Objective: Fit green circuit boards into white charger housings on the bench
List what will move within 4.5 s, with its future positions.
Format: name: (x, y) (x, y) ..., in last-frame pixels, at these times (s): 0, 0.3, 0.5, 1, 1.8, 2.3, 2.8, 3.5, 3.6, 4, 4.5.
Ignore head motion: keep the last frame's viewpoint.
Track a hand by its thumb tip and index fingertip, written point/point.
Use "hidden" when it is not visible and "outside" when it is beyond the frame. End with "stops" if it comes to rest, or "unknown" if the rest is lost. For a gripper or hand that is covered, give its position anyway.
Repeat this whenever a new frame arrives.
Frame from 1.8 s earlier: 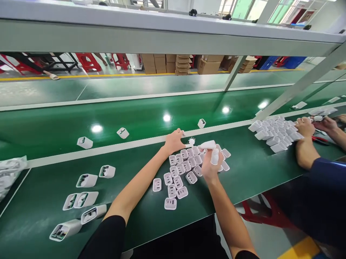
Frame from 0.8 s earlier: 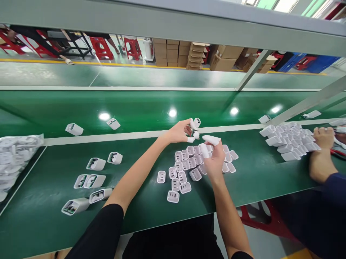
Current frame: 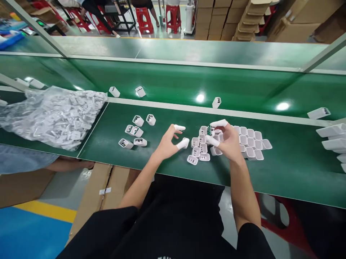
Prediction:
green circuit board: (216, 132) (206, 141) (196, 153) (181, 162) (186, 164) (186, 165) (185, 164) (181, 160) (181, 161) hidden hidden
white charger housing: (185, 142) (184, 144) (179, 153) (171, 157) (177, 160) (177, 160) (177, 161) (177, 162) (178, 163) (178, 166) (182, 165)
left hand: (187, 140)/(185, 129) (186, 151)/(186, 141) (182, 158)/(180, 146) (176, 164)/(173, 149) (182, 166)/(181, 151) (183, 167)/(182, 153) (182, 168)/(181, 153) (184, 172)/(180, 152) (184, 173)/(180, 154) (183, 178)/(180, 158) (185, 182)/(180, 163)
right hand: (205, 137)/(210, 126) (203, 147)/(209, 135) (193, 161)/(200, 147) (179, 170)/(179, 156) (185, 172)/(186, 158) (186, 172)/(185, 158) (185, 171)/(185, 157) (184, 173)/(181, 155) (184, 172)/(180, 156) (183, 176)/(179, 161) (185, 173)/(185, 159)

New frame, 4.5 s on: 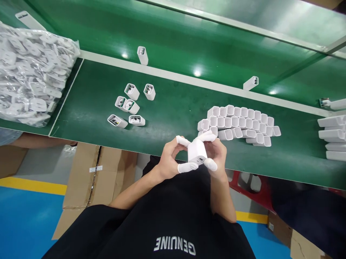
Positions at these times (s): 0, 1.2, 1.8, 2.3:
white charger housing: (197, 151) (190, 141) (229, 75) (200, 70)
left hand: (200, 170)/(192, 148) (206, 154)/(192, 146) (251, 76)/(239, 68) (212, 62)/(201, 61)
right hand: (203, 162)/(198, 144) (204, 141)/(197, 143) (296, 80)/(276, 76) (294, 101)/(274, 101)

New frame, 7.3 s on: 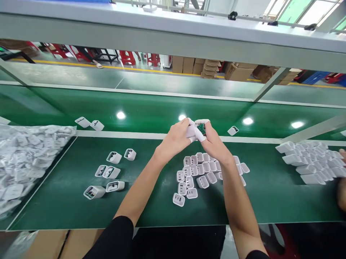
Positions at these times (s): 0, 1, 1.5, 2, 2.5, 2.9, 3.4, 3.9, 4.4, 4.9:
green circuit board: (202, 128) (218, 137) (229, 146) (219, 155) (217, 155) (215, 154) (211, 151) (201, 132) hidden hidden
white charger housing: (192, 131) (186, 128) (208, 138) (208, 146) (207, 145) (207, 145) (208, 144) (202, 137) (233, 154) (201, 183)
left hand: (192, 137)/(191, 132) (204, 139)/(188, 122) (207, 153)/(219, 130) (207, 158)/(223, 137) (207, 159)/(223, 136) (208, 161)/(222, 137) (209, 161)/(218, 140) (207, 148)/(205, 125) (214, 165)/(202, 143) (199, 173)/(186, 167)
right hand: (194, 131)/(194, 128) (205, 149)/(221, 129) (215, 158)/(241, 129) (208, 173)/(232, 145) (207, 167)/(229, 144) (206, 164)/(223, 143) (202, 159)/(214, 137) (203, 150)/(207, 135) (217, 159)/(210, 138) (184, 161)/(190, 160)

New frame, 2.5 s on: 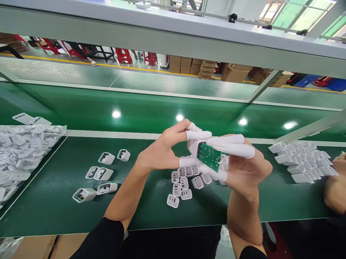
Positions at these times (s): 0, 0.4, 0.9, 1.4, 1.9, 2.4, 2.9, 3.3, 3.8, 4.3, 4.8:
green circuit board: (209, 156) (207, 156) (204, 152) (195, 134) hidden hidden hidden hidden hidden hidden hidden
white charger housing: (195, 147) (195, 147) (196, 147) (190, 139) (223, 160) (191, 188) (188, 211) (187, 204) (183, 179) (181, 145) (161, 124)
left hand: (200, 160)/(215, 137) (201, 162)/(215, 138) (203, 163)/(211, 142) (200, 149)/(198, 126) (207, 167)/(196, 144) (192, 175)/(180, 168) (184, 188)/(174, 183) (183, 188)/(174, 180) (171, 182)/(167, 166) (174, 143)/(163, 138) (161, 128)/(160, 124)
right hand: (199, 168)/(220, 146) (199, 166)/(215, 144) (195, 161)/(206, 139) (197, 151)/(199, 136) (209, 160)/(204, 139) (177, 163)/(183, 162) (172, 184)/(183, 181) (171, 184)/(184, 176) (168, 179)/(184, 168) (186, 148)/(187, 148) (237, 145)/(202, 137)

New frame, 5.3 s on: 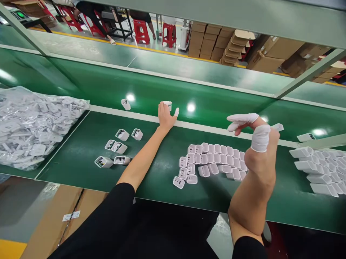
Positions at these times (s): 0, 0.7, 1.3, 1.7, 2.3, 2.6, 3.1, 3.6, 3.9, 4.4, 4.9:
white charger housing: (168, 106) (55, 103) stops
white charger housing: (192, 149) (192, 149) (186, 146) (183, 138) (185, 140) (187, 141) (187, 142) (186, 144) (183, 142) stops
white charger housing: (277, 127) (277, 127) (277, 127) (277, 127) (277, 127) (239, 121) (232, 120) (217, 122) (195, 137) stops
left hand: (177, 109)/(172, 105) (186, 148)/(191, 150) (184, 152)/(188, 149) (183, 141)/(180, 137) (188, 143)/(181, 142) (187, 145)/(184, 145) (187, 147)/(184, 145) (189, 150)/(185, 145) (188, 148)/(185, 141) (192, 146)/(185, 141) (189, 145)/(185, 139)
right hand: (264, 126)/(228, 121) (235, 128)/(221, 126) (227, 128)/(219, 126) (223, 128)/(215, 125) (214, 125)/(213, 125) (237, 123)/(237, 120) (234, 124)/(234, 119) (216, 126)/(217, 118) (196, 140)/(200, 136) (197, 140)/(200, 129) (122, 178)/(123, 174)

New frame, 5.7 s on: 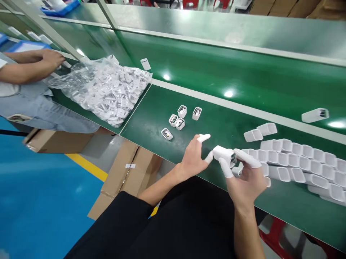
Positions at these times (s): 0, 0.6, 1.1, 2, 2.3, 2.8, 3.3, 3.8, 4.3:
white charger housing: (224, 155) (194, 153) (195, 155) (196, 164) (201, 165) (197, 160) (200, 158) (204, 163) (207, 165)
green circuit board: (233, 160) (199, 154) (200, 155) (195, 166) (202, 166) (205, 162) (208, 158) (220, 173) (218, 175)
left hand: (214, 152)/(211, 137) (198, 159)/(199, 150) (199, 157)/(200, 150) (202, 164)/(198, 162) (201, 163)/(205, 157) (202, 164)/(197, 161) (209, 169)/(206, 157) (206, 173)/(211, 158) (209, 174)/(220, 160)
right hand: (219, 159)/(231, 151) (202, 157)/(200, 154) (208, 155)/(206, 156) (205, 166)/(203, 169) (198, 172)/(208, 163) (205, 159)/(196, 155) (213, 161)/(206, 153) (216, 188)/(233, 171) (213, 189)/(232, 174)

